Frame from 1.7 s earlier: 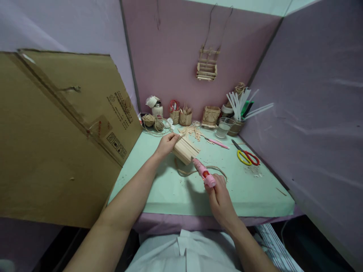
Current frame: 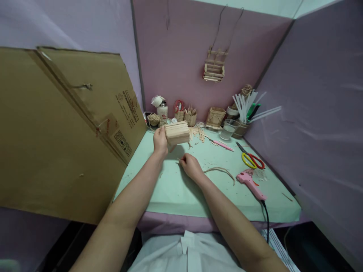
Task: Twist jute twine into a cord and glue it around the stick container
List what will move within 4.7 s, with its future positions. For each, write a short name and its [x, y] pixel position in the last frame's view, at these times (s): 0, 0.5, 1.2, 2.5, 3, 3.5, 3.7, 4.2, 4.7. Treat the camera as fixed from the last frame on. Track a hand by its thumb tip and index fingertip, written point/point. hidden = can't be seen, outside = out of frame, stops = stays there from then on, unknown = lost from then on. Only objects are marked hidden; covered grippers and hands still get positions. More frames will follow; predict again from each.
wooden stick container: [177, 134] [182, 138] [189, 147] [192, 147] [190, 151] [191, 152] stops
twisted jute cord: [211, 169] [201, 172] [211, 165] [207, 166] [208, 166] [204, 164] [204, 164] [232, 171] [233, 171]
left hand: [163, 124]/[166, 128] [170, 128]/[172, 132] [178, 145]/[179, 146] [182, 146]/[182, 147] [179, 143]/[180, 146] [181, 145]/[182, 147] stops
right hand: [181, 160]/[181, 161] [197, 153]/[198, 154] [203, 147]/[209, 146] [202, 147]/[209, 147] [203, 155]/[207, 146] [202, 155]/[202, 145] [202, 155]/[201, 145] [201, 156]/[200, 147] [195, 161]/[200, 146]

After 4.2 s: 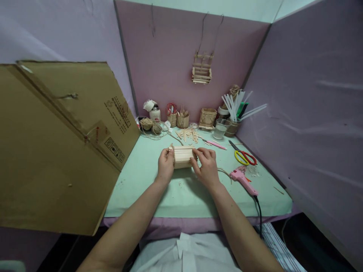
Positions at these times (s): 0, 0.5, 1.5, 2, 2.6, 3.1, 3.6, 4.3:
wooden stick container: [183, 157] [183, 157] [192, 150] stops
twisted jute cord: [221, 170] [221, 171] [190, 167] [189, 169] stops
left hand: [173, 148]/[174, 152] [173, 148]/[174, 152] [182, 137]/[180, 138] [197, 153]/[193, 159] [194, 156]/[190, 160] stops
right hand: [193, 158]/[191, 149] [187, 164]/[191, 148] [191, 159]/[205, 143] [190, 159]/[204, 146] [192, 164]/[206, 145] [197, 163]/[201, 151] [198, 164]/[199, 151] [196, 165]/[195, 153]

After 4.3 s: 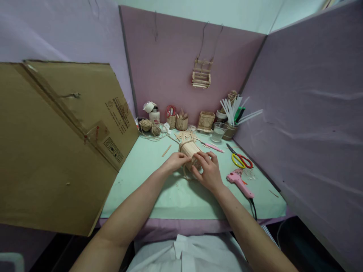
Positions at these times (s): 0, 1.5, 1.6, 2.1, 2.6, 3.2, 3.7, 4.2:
wooden stick container: [191, 152] [190, 153] [191, 153] [193, 153] [194, 158] stops
twisted jute cord: [185, 173] [185, 174] [185, 174] [186, 173] [190, 175] [192, 173] [189, 173] [189, 158]
left hand: [193, 158]/[188, 163] [192, 158]/[188, 164] [192, 158]/[188, 163] [194, 157]/[190, 163] [198, 155]/[194, 158] [198, 155]/[195, 156] [194, 154]/[191, 157] [187, 154]/[186, 152]
right hand: [194, 167]/[193, 155] [195, 166]/[195, 154] [194, 167]/[194, 155] [191, 163]/[203, 147] [193, 161]/[200, 154] [199, 168]/[207, 156] [202, 166]/[206, 161] [191, 162]/[204, 149]

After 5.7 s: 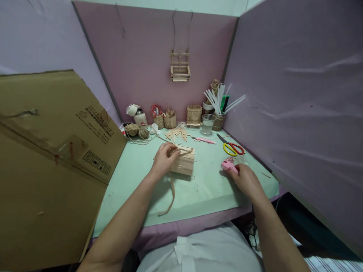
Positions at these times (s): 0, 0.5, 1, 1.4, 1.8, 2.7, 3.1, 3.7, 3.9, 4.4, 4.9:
pink hot glue gun: [230, 166] [217, 163] [211, 162] [210, 161] [210, 161] [210, 163] [209, 164] [208, 168] [207, 168] [206, 171] [213, 172]
right hand: [227, 167]/[232, 171] [220, 169]/[212, 166] [215, 165]/[208, 162] [214, 165]/[208, 163] [213, 165]/[208, 163] [213, 169]/[209, 170] [213, 171]/[208, 171] [212, 175]/[209, 178] [211, 176]/[210, 180] [210, 178]/[210, 183] unknown

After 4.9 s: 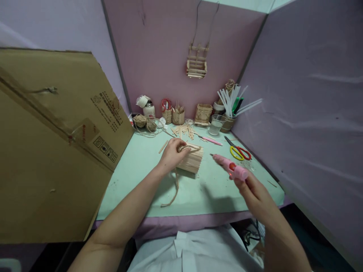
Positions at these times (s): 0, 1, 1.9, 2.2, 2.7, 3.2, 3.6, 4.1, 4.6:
wooden stick container: [190, 159] [187, 154] [184, 149] [184, 148] [185, 152] [185, 156] [185, 158] [184, 157] [185, 155]
pink hot glue gun: [222, 173] [236, 175] stops
twisted jute cord: [176, 184] [187, 191] [188, 192] [198, 196] [200, 197] [201, 196] [202, 196] [200, 195] [199, 193]
left hand: [189, 148]/[187, 146] [185, 147]/[185, 146] [183, 149]/[180, 145] [182, 149]/[179, 144] [181, 147]/[178, 143] [179, 146]/[178, 144] [179, 148]/[179, 147] [178, 147]/[179, 147] [183, 149]/[182, 145]

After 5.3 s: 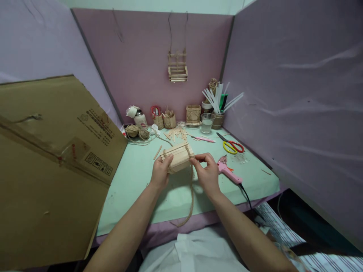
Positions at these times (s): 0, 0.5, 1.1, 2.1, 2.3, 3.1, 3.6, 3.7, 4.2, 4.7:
twisted jute cord: [192, 193] [193, 194] [193, 194] [191, 196] [191, 195] [196, 198] [195, 193] [196, 193] [185, 161] [185, 162]
left hand: [174, 154]/[173, 151] [173, 153]/[174, 151] [170, 152]/[172, 150] [178, 160]/[177, 155] [178, 160]/[177, 154] [178, 159]/[177, 155] [173, 156]/[170, 149] stops
right hand: [194, 158]/[195, 160] [193, 161]/[193, 159] [189, 165]/[195, 151] [187, 169]/[188, 156] [188, 166]/[187, 155] [192, 166]/[189, 155] [190, 166]/[190, 171] [190, 166]/[190, 172] [189, 167]/[189, 175] [189, 169]/[186, 173]

